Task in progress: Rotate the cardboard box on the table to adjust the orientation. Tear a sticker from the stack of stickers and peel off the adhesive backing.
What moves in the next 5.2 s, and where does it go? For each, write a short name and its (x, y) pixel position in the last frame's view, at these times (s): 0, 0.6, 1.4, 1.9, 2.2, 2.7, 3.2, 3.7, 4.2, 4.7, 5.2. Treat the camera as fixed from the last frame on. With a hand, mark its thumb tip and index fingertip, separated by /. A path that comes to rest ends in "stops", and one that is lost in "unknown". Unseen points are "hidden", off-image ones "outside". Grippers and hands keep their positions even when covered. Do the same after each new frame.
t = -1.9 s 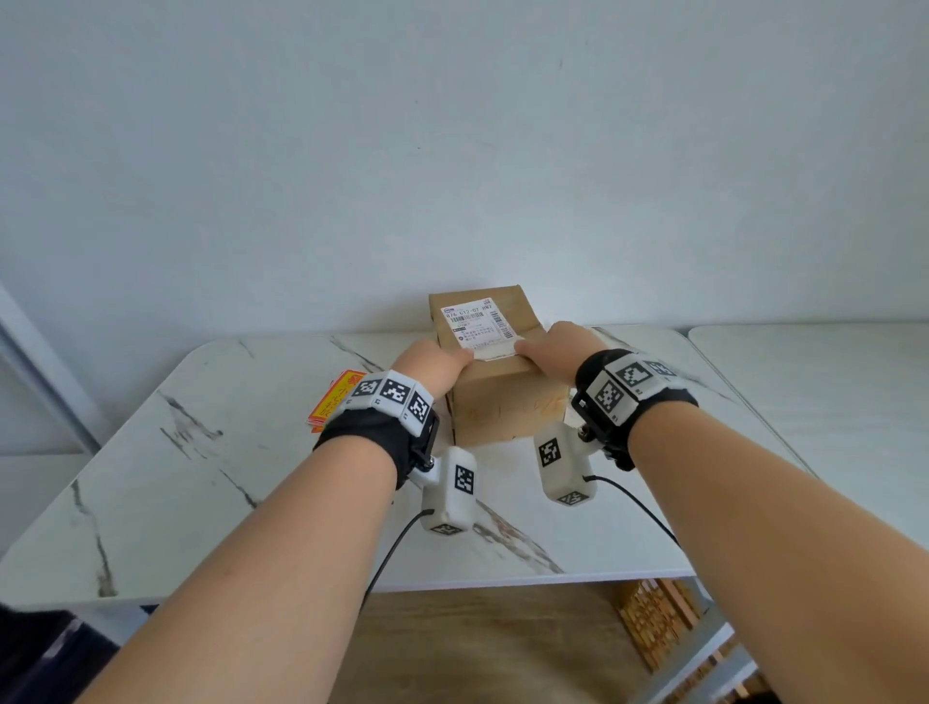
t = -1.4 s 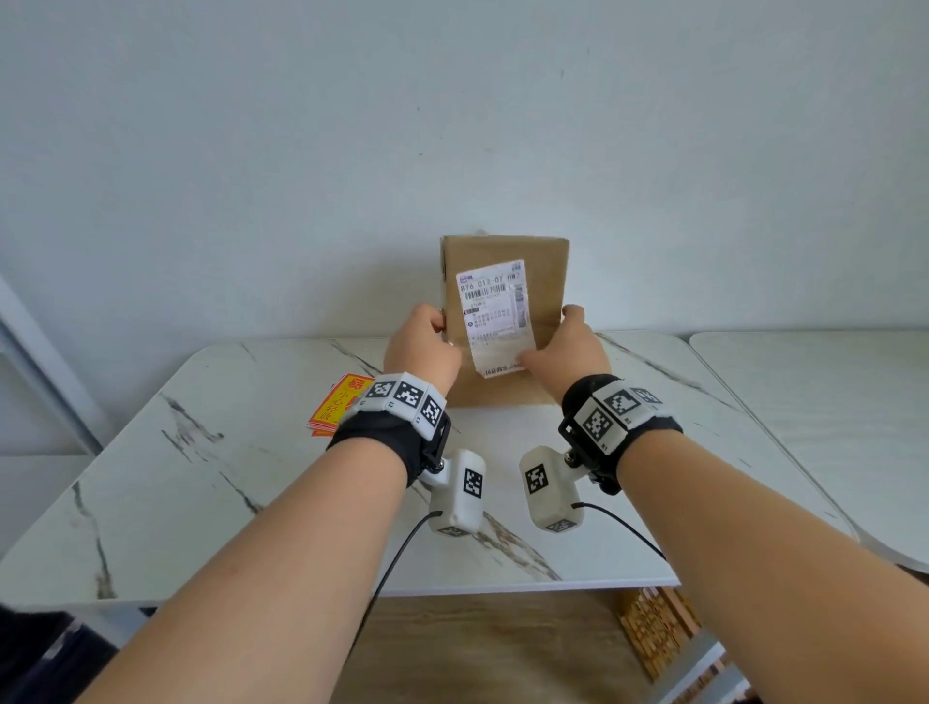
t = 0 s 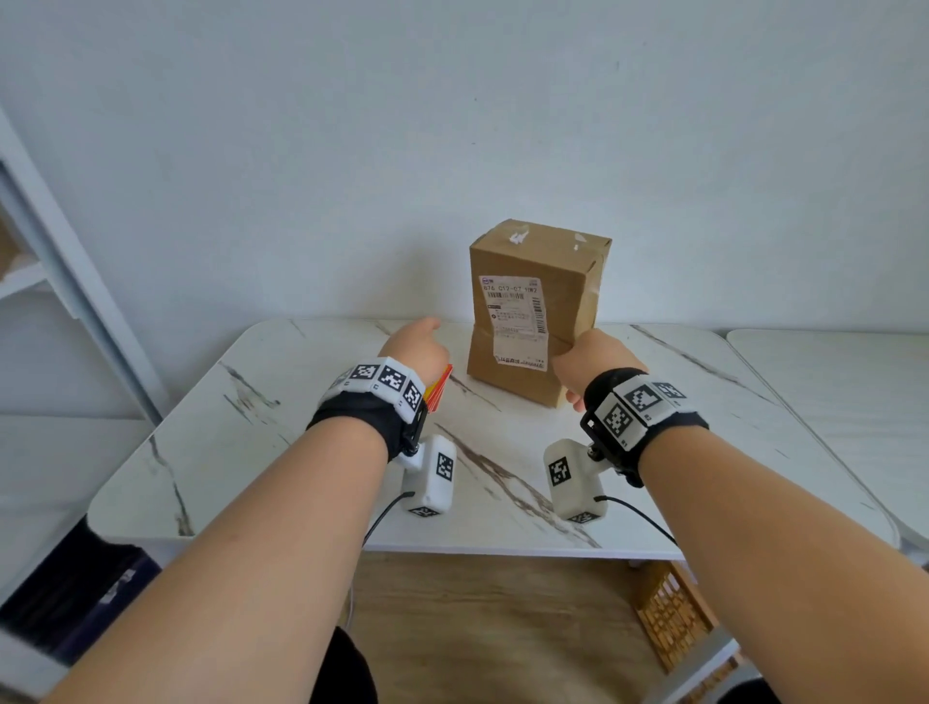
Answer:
cardboard box with shipping label: (537, 311) (560, 305) stops
yellow and red fragile sticker: (436, 386) (404, 382) (373, 378) (363, 366) (374, 360) (488, 411) (593, 448) (587, 458) (595, 466) (595, 461) (586, 442)
left hand: (434, 349)/(433, 319) (469, 343)/(471, 316) (358, 399)/(367, 397) (362, 392)/(369, 388) (369, 364)/(355, 337) (461, 388)/(454, 381) (516, 416)/(509, 416) (524, 420)/(512, 424) (526, 417)/(526, 426) (530, 408)/(531, 421) (533, 407)/(534, 419)
right hand: (563, 361)/(563, 376) (567, 348)/(564, 364) (437, 388)/(441, 394) (424, 387)/(423, 395) (445, 374)/(438, 381) (529, 391)/(523, 397) (590, 393)/(582, 365) (545, 428)/(547, 420) (528, 428)/(535, 424) (536, 423)/(531, 423) (541, 419)/(538, 418)

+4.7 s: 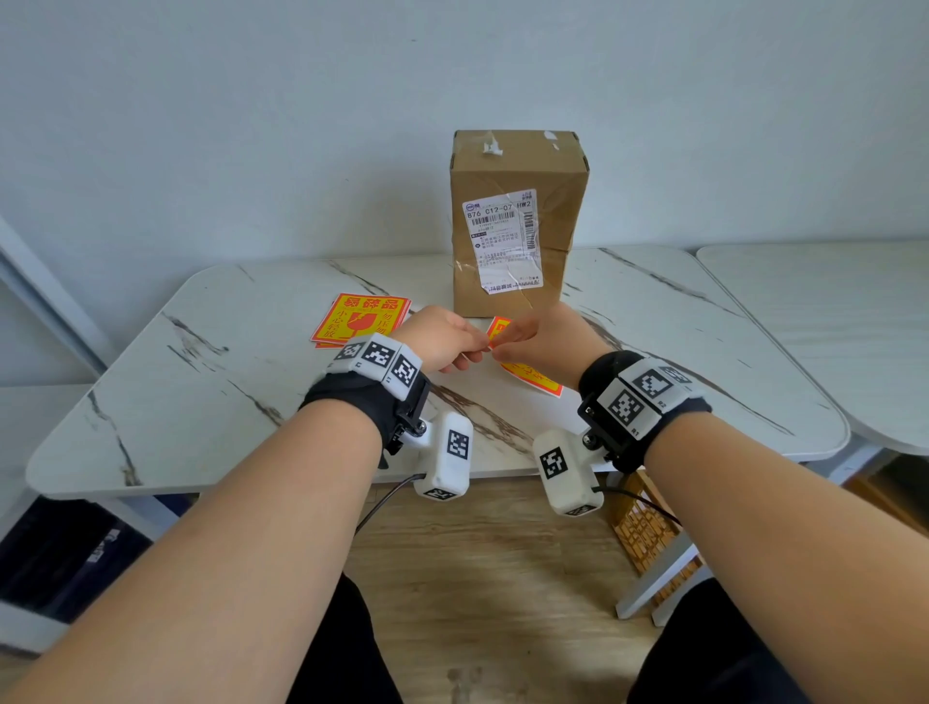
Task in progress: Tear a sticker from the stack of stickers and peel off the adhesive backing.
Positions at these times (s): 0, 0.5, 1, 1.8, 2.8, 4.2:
yellow and red fragile sticker: (523, 360) (514, 341) (510, 342) (526, 345) (513, 337) (553, 297)
translucent white backing paper: hidden hidden hidden (497, 339) (489, 333) (448, 356)
left hand: (488, 334)/(490, 348) (491, 333)/(493, 345) (492, 338)/(493, 346) (476, 333)/(477, 345) (475, 331)/(473, 334) (382, 331)/(378, 325)
right hand: (494, 348)/(490, 349) (500, 344)/(497, 344) (501, 346)/(497, 349) (522, 331)/(516, 342) (520, 325)/(510, 333) (601, 256)/(595, 269)

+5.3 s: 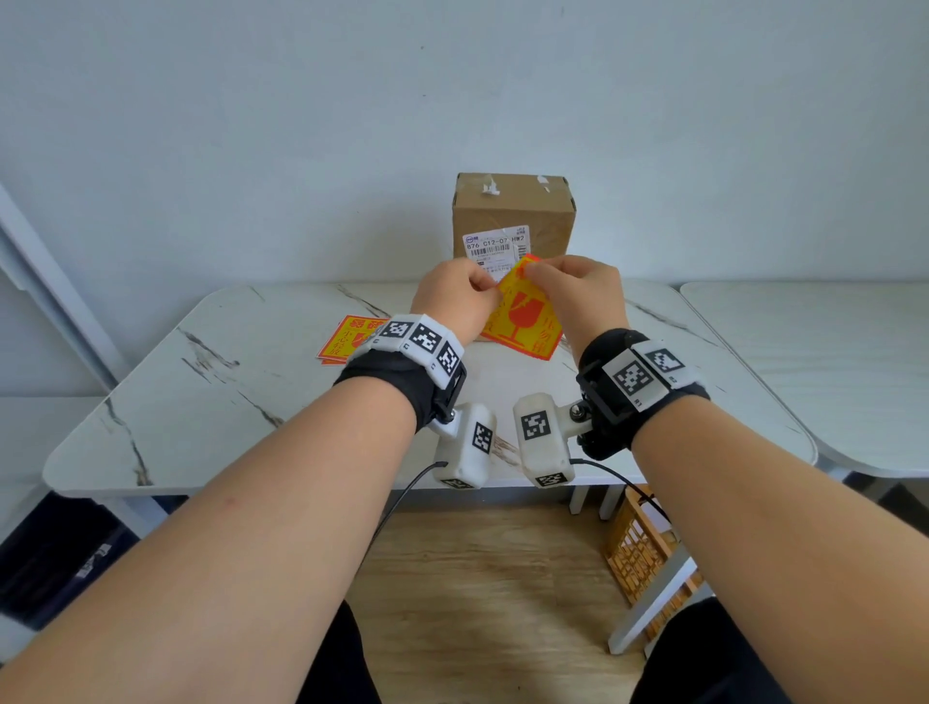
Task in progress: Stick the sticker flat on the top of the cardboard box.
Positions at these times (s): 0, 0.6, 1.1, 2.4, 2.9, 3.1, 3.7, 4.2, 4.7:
yellow and red fragile sticker: (524, 309) (526, 232) (528, 167) (511, 178) (509, 179) (514, 185) (515, 191) (511, 194) (508, 194)
left hand: (496, 288)/(497, 289) (487, 236)/(480, 236) (490, 161)/(484, 163) (477, 167)/(459, 160) (479, 173)/(462, 154) (477, 170)/(479, 169) (467, 182)/(496, 165) (500, 180)/(500, 177) (501, 186)/(493, 173)
right hand: (526, 269)/(523, 278) (560, 240)/(563, 258) (560, 177)/(570, 196) (547, 185)/(545, 189) (543, 188)/(542, 194) (546, 192)/(575, 169) (550, 196)/(524, 181) (540, 195)/(510, 175) (539, 185)/(524, 174)

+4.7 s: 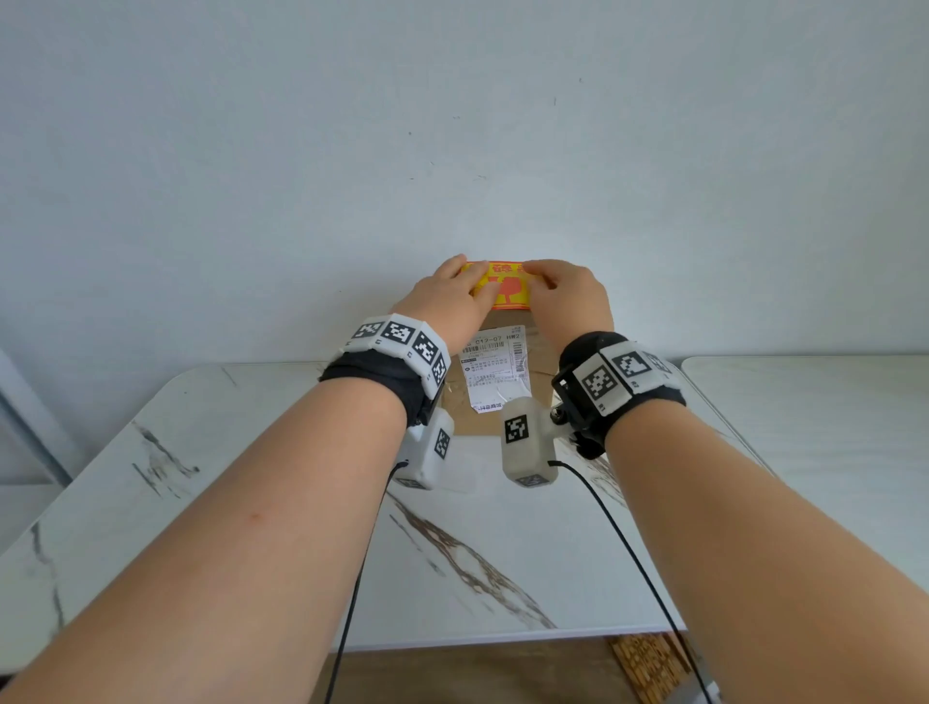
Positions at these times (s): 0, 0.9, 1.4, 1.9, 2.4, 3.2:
cardboard box with shipping label: (502, 348) (502, 348) (502, 348) (502, 346) (504, 316) (494, 314)
yellow and red fragile sticker: (502, 286) (504, 290) (506, 286) (510, 281) (503, 257) (495, 256)
left hand: (496, 281)/(486, 261) (494, 292)/(488, 277) (499, 283)/(488, 261) (470, 253)/(442, 305) (481, 270)/(478, 308) (457, 295)/(420, 284)
right hand: (537, 279)/(520, 264) (543, 272)/(523, 257) (550, 279)/(541, 268) (570, 277)/(566, 311) (526, 288)/(553, 288) (516, 309)/(544, 287)

